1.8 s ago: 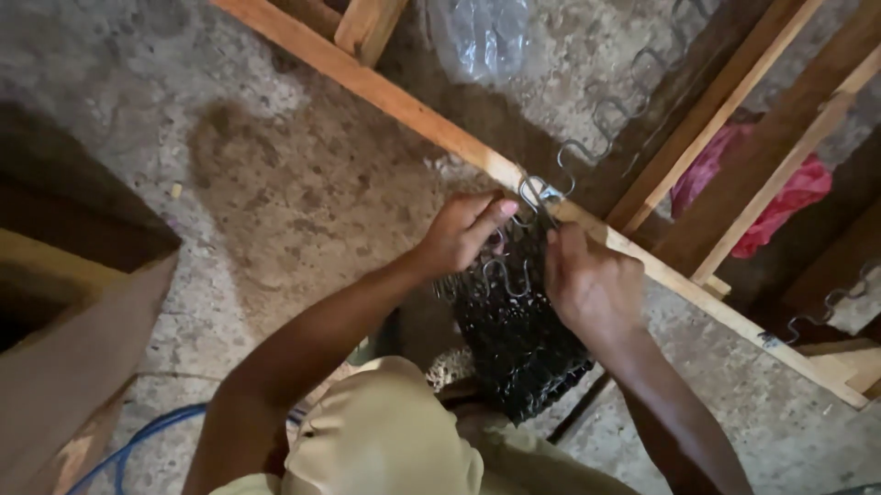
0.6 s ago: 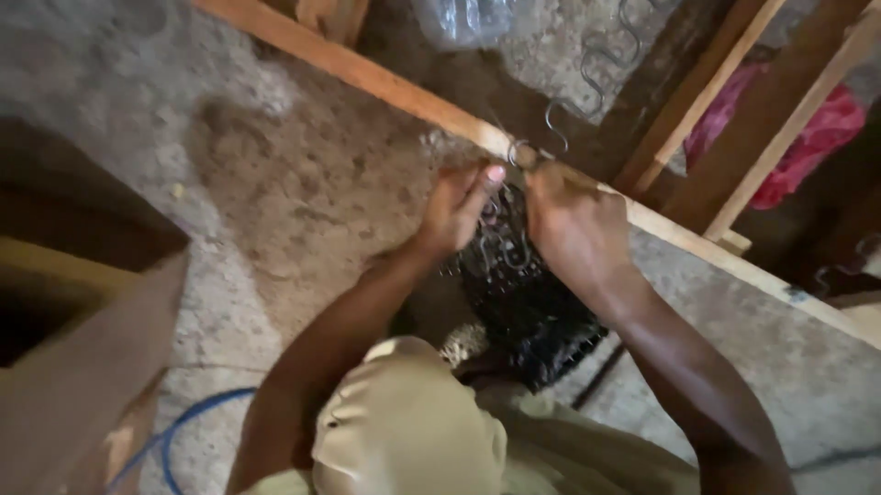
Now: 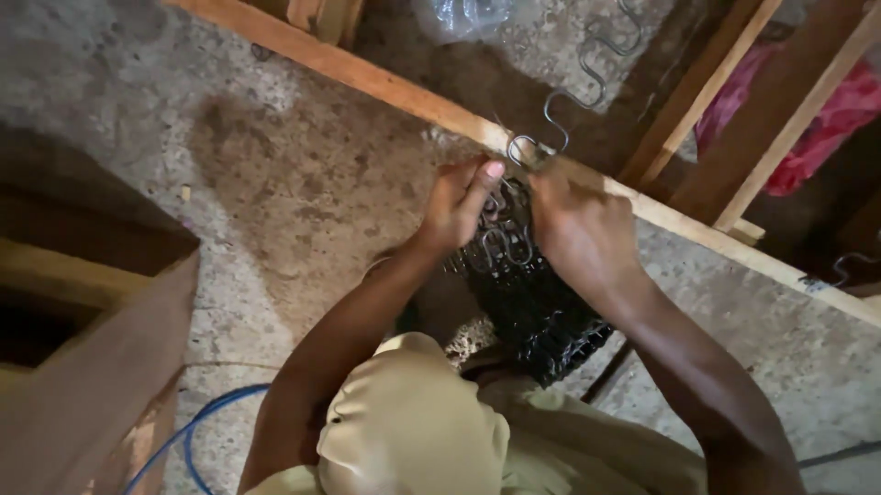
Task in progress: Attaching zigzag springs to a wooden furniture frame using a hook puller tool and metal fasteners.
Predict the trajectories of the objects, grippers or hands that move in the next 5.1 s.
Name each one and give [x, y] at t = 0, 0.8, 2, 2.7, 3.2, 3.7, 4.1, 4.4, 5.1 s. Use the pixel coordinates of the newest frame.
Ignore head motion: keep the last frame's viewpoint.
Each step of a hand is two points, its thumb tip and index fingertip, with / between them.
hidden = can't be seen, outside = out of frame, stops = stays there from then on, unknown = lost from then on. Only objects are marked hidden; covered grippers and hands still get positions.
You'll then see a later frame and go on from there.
flat metal file: [513, 148] [523, 162] [521, 162] [513, 152] [516, 152] [536, 188] [514, 148] [517, 155] [531, 178]
right hand: [538, 184]/[555, 189] [549, 210]/[558, 220] [552, 206]/[556, 213] [550, 198]/[549, 190] [549, 197]/[549, 196] [558, 217]/[565, 226] [543, 189]/[553, 201] [546, 195]/[557, 200] [558, 213]/[565, 219]

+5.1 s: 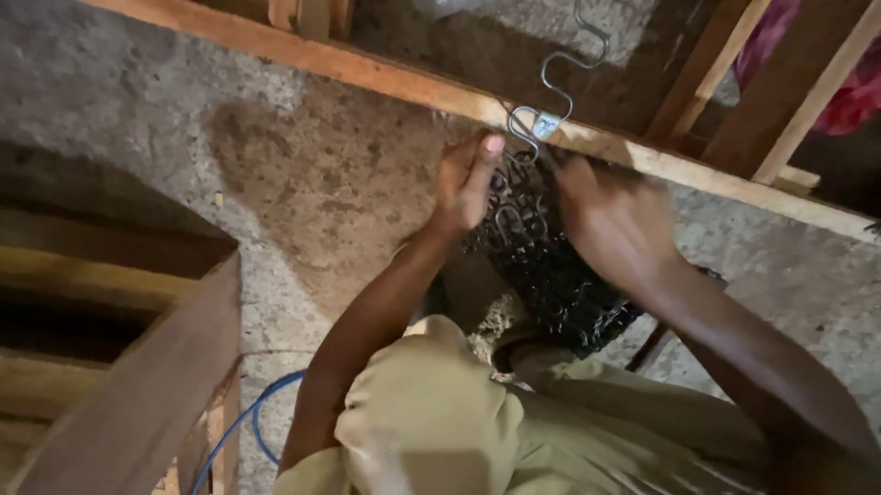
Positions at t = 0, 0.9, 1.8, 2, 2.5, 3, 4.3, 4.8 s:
flat metal file: [538, 147] [652, 116] [537, 132] [528, 118] [516, 87] [535, 134] hidden hidden
roll of zigzag spring wire: [555, 268] [562, 260] [540, 259] [539, 258] [546, 255] [540, 255] [546, 250] [541, 244]
left hand: [492, 141]/[497, 160] [498, 135]/[499, 160] [505, 139]/[503, 152] [509, 138]/[503, 149] [507, 143]/[491, 160] [504, 141]/[491, 156] [492, 136]/[503, 125] [496, 96]/[503, 79]
right hand: [570, 182]/[579, 189] [649, 177]/[643, 181] [560, 167]/[578, 169] [552, 160]/[579, 144] [535, 126]/[560, 128] [555, 165]/[579, 140] [564, 179]/[569, 174] unknown

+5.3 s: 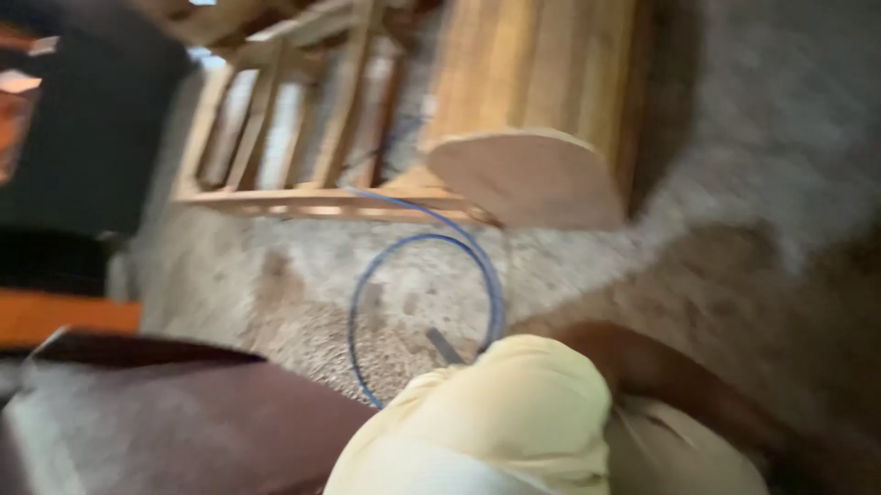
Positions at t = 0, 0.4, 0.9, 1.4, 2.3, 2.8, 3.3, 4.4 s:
left hand: [829, 348]/[835, 340] outside/[840, 423] outside/[870, 442] outside/[875, 441] outside/[839, 427] outside/[833, 429] [876, 433]/[816, 421] outside/[828, 429]
right hand: [857, 389]/[874, 391] outside outside outside outside outside outside outside

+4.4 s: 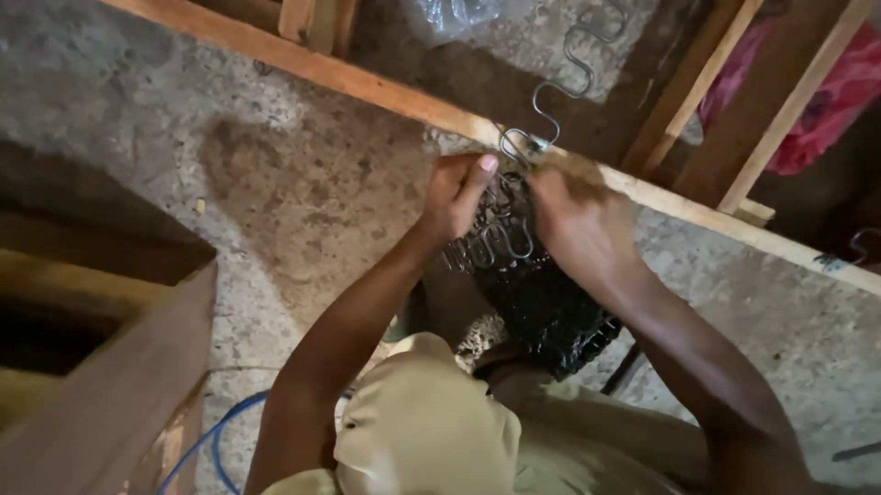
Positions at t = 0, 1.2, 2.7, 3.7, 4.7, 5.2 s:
flat metal file: [516, 151] [509, 144] [507, 149] [650, 140] [513, 142] [514, 152]
roll of zigzag spring wire: [537, 286] [541, 293] [535, 283] [544, 272] [521, 272] [525, 263]
right hand: [547, 190]/[553, 199] [541, 183]/[541, 172] [542, 190]/[546, 192] [662, 199]/[664, 214] [532, 180]/[546, 180] [533, 184]/[550, 196]

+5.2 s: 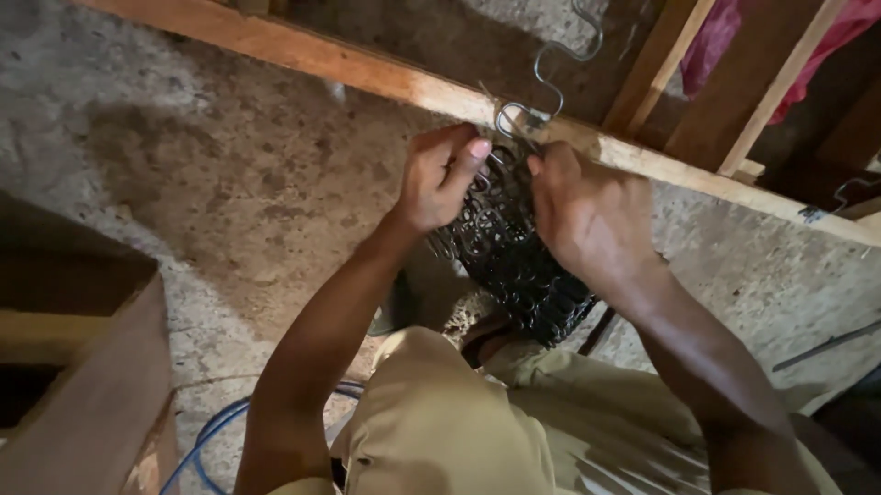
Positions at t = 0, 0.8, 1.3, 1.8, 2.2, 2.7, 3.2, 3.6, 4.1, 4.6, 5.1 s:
flat metal file: [512, 127] [501, 88] [532, 134] [486, 116] [507, 131] [477, 100] [503, 119] [494, 115] [504, 116] [525, 142] [495, 105]
roll of zigzag spring wire: [523, 250] [523, 244] [520, 246] [531, 270] [533, 264] [539, 270] [531, 261] [523, 259] [519, 251] [523, 258] [535, 276]
left hand: [482, 141]/[468, 164] [480, 140]/[469, 167] [469, 132]/[455, 169] [460, 148]/[445, 183] [459, 149]/[448, 179] [456, 145]/[441, 181] [464, 147]/[449, 181] [461, 142]/[453, 177] [467, 140]/[454, 176] [466, 140]/[462, 169] [465, 134]/[461, 167]
right hand: [535, 164]/[554, 176] [530, 132]/[547, 149] [553, 170]/[569, 184] [532, 182]/[532, 151] [554, 195]/[553, 166] [532, 160]/[530, 132] [545, 177]/[537, 159] [509, 136]/[535, 152] [528, 145]/[541, 145] [544, 171]/[552, 175] [526, 146]/[532, 138]

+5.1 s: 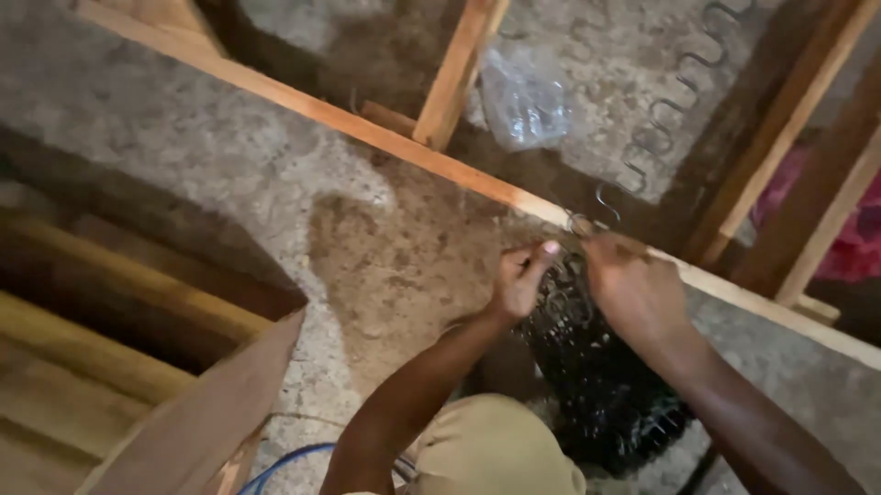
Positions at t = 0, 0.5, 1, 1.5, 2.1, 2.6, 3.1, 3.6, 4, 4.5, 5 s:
flat metal file: [575, 227] [579, 244] [593, 255] [588, 254] [597, 253] [598, 247] [596, 250] [618, 246] [648, 231] [582, 214] [581, 207]
roll of zigzag spring wire: [599, 374] [600, 383] [607, 375] [592, 382] [584, 374] [599, 384] [614, 377] [605, 338] [606, 311] [577, 307] [578, 302]
left hand: [550, 247]/[544, 272] [547, 248]/[539, 272] [548, 252]/[538, 277] [537, 254]/[535, 274] [517, 254]/[511, 280] [535, 251]/[525, 273] [545, 249]/[549, 264] [553, 231]/[549, 246] [580, 233]/[574, 237] [548, 221]/[534, 246] [545, 218]/[537, 246]
right hand: [597, 258]/[602, 254] [604, 279]/[606, 269] [613, 288]/[623, 283] [611, 296]/[622, 296] [621, 308]/[626, 284] [617, 304]/[623, 292] [623, 294]/[628, 269] [629, 273]/[647, 278] [653, 286]/[658, 287] [600, 240]/[622, 258] [592, 229]/[607, 235]

